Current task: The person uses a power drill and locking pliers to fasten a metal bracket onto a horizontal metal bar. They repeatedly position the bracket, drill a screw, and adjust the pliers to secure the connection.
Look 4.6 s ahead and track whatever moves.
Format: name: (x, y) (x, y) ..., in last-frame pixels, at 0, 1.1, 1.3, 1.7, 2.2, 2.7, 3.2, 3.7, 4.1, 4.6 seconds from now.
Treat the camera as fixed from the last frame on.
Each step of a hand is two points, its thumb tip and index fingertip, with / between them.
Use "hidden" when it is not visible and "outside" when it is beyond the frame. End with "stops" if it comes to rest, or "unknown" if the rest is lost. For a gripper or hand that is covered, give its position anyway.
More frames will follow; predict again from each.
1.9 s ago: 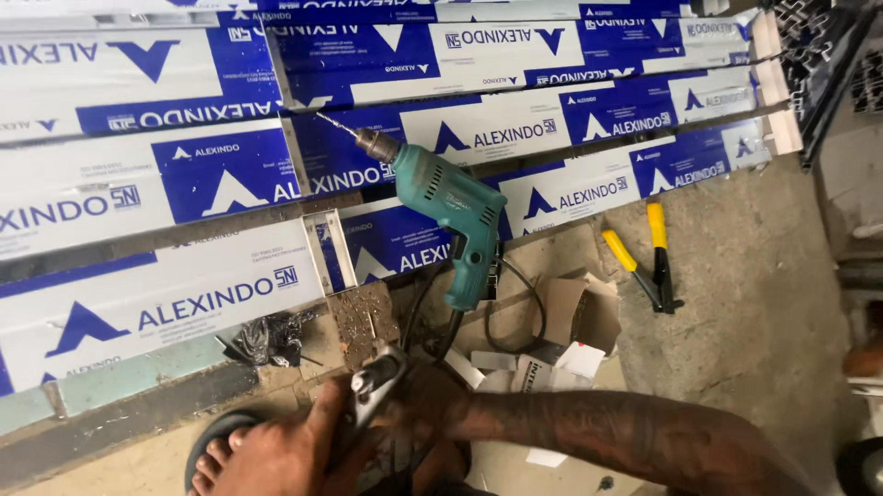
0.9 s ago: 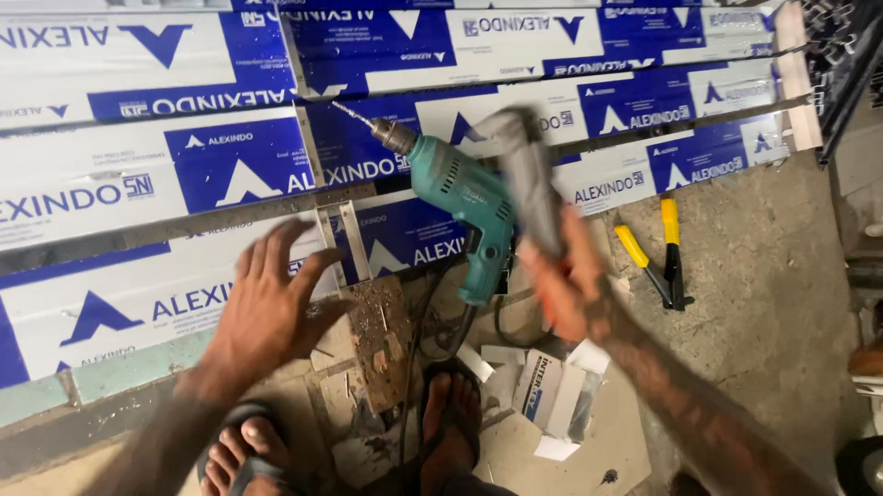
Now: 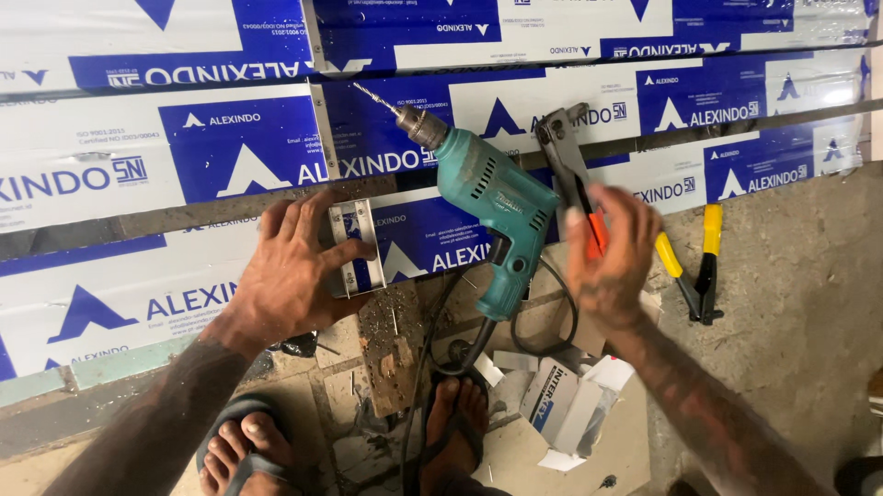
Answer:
teal power drill: (491, 187) (491, 187) (491, 187) (483, 182) (613, 235) (473, 345) (446, 330) stops
gray rivet pliers with orange handles: (573, 186) (555, 179) stops
U-shaped metal spacer jig: (342, 249) (347, 249) (345, 251) (344, 250) (340, 253) (336, 255) (325, 259) stops
left hand: (369, 306)/(377, 245) (367, 306)/(376, 243) (365, 307)/(375, 245) (365, 306)/(373, 255) (361, 306)/(375, 253) (360, 308)/(377, 246) (352, 309)/(359, 256) (353, 308)/(363, 258) (354, 307)/(364, 258) (366, 308)/(372, 250)
right hand: (565, 217)/(582, 196) (392, 287)/(411, 261) (481, 221)/(536, 188) (508, 185)/(513, 190) (630, 315)/(671, 196) (501, 422)/(488, 302) (473, 395)/(463, 279) (477, 397)/(473, 287) (467, 399)/(474, 283) (457, 400)/(478, 277)

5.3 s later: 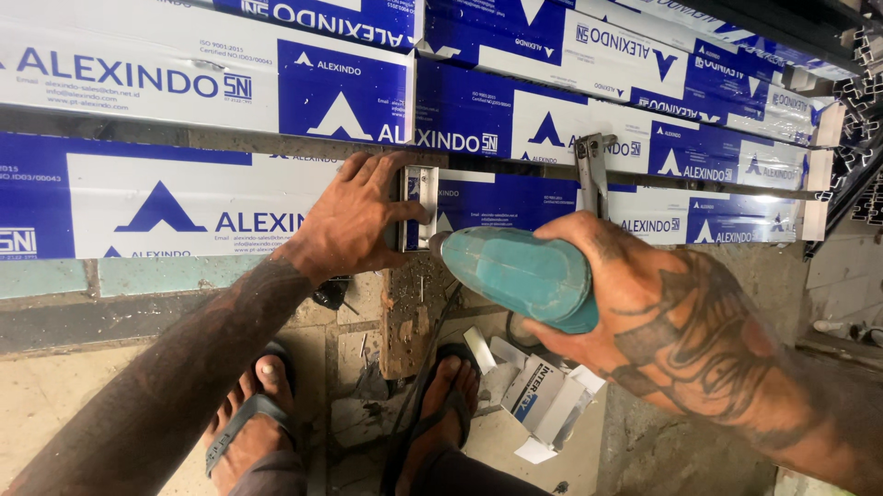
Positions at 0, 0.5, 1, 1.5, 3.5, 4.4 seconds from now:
teal power drill: (516, 273) (510, 274) (507, 273) (502, 274) (492, 269) (565, 172)
right hand: (520, 336)/(544, 234) (519, 326)/(534, 237) (517, 312)/(529, 241) (519, 327)/(517, 241) (514, 315)/(505, 239) (589, 190)/(557, 197)

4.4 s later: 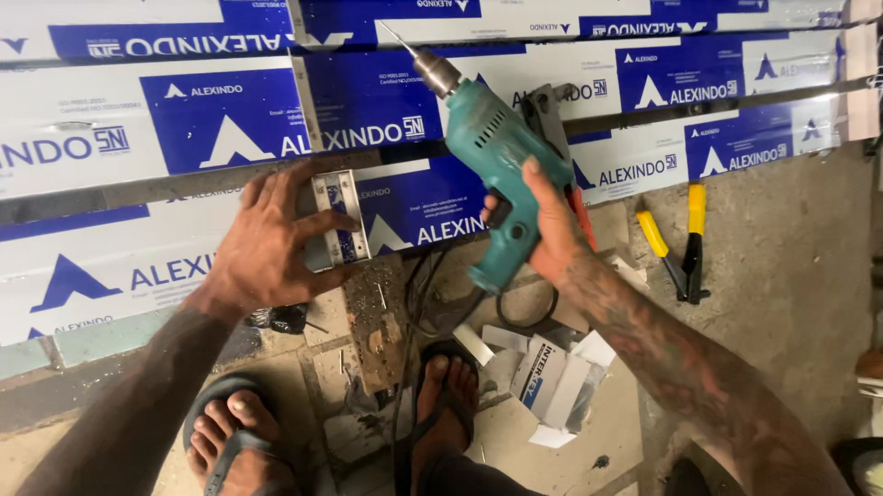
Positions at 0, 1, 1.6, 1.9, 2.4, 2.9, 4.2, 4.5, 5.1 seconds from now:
teal power drill: (499, 145) (484, 155) stops
gray rivet pliers with orange handles: (563, 165) (560, 170) (511, 259) (431, 365) (426, 411) (426, 418) (427, 416) (366, 363) (435, 329)
left hand: (356, 279)/(358, 233) (349, 289)/(343, 219) (432, 378)/(419, 291) (421, 389)/(411, 367) (392, 434)/(393, 398) (398, 439)/(400, 409) (417, 424)/(411, 396) (410, 373)/(407, 335) (357, 283)/(357, 220)
right hand: (526, 160)/(502, 172) (552, 212)/(583, 205) (520, 335)/(540, 311) (509, 394)/(524, 355) (616, 280)/(643, 277) (606, 283)/(611, 275) (406, 394)/(398, 319) (401, 452)/(427, 309) (475, 393)/(432, 324)

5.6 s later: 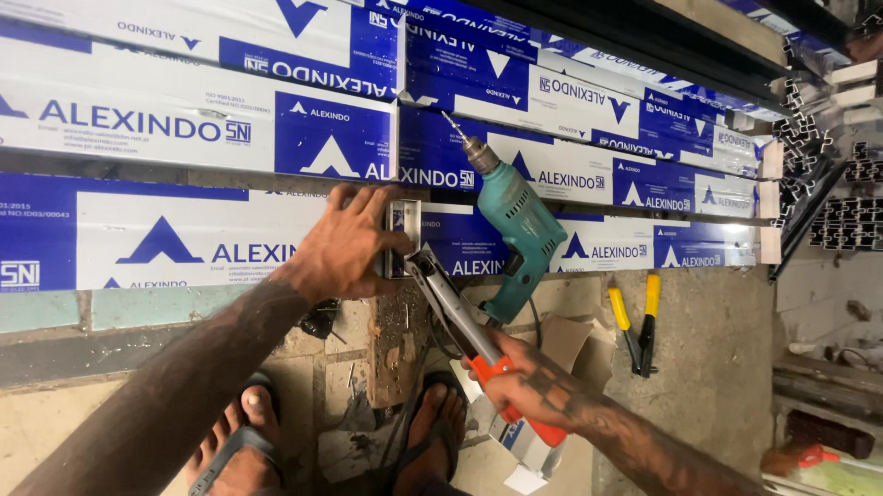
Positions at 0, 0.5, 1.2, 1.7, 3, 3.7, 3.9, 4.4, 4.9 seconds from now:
gray rivet pliers with orange handles: (472, 335) (451, 322) (454, 332) (443, 323) (542, 359) (464, 401) (460, 402) (483, 366) (538, 368)
left hand: (402, 295)/(409, 255) (403, 295)/(412, 252) (398, 290)/(410, 252) (407, 293)/(412, 253) (439, 356)/(430, 304) (456, 459)/(461, 399) (479, 446)/(478, 377) (477, 423)/(475, 357) (421, 336)/(415, 289)
right hand: (495, 402)/(471, 349) (498, 388)/(482, 359) (485, 400)/(463, 367) (480, 367)/(461, 303) (522, 402)/(496, 368) (442, 419)/(403, 380) (445, 413)/(405, 372) (458, 409)/(429, 377) (526, 412)/(513, 388)

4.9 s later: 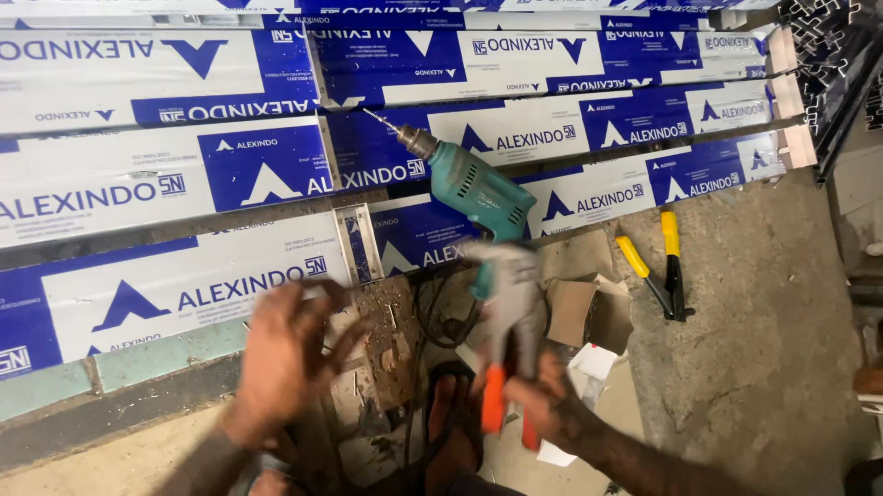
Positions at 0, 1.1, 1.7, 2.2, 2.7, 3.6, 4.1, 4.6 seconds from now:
teal power drill: (479, 192) (464, 195) (462, 335) (441, 343) stops
gray rivet pliers with orange handles: (510, 338) (494, 374) stops
U-shaped metal spacer jig: (346, 245) (343, 249) (312, 231) (311, 206) (326, 149) (328, 154) stops
left hand: (374, 332)/(355, 287) (360, 307)/(340, 211) (356, 267)/(296, 196) (348, 252)/(293, 155) (353, 205)/(315, 94) (295, 215)/(305, 151) (329, 207)/(314, 150) (338, 209)/(313, 159)
right hand: (501, 386)/(488, 363) (442, 232)/(464, 148) (460, 357)/(430, 298) (406, 376)/(385, 299) (347, 188)/(351, 162) (358, 188)/(354, 182) (359, 183)/(356, 178) (472, 219)/(458, 191)

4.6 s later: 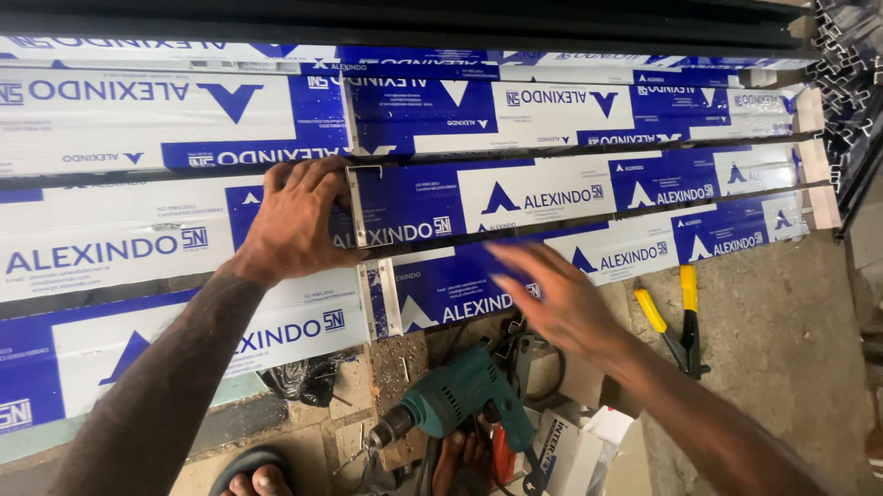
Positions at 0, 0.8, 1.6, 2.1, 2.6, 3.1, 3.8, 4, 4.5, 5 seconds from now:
small aluminum angle bracket: hidden hidden (544, 409) (554, 318) (407, 212) (380, 217) (387, 208) stops
left hand: (363, 260)/(342, 207) (360, 255)/(348, 193) (357, 258)/(337, 207) (369, 264)/(344, 213) (359, 264)/(336, 201) (357, 263)/(364, 197) (369, 259)/(376, 205) stops
right hand: (503, 286)/(490, 255) (619, 421)/(622, 390) (549, 425)/(544, 401) (576, 350)/(568, 342) (424, 185)/(420, 193) (378, 199)/(383, 202) (397, 267)/(400, 144) (397, 256)/(403, 142) (391, 253)/(403, 150) (391, 244)/(396, 158)

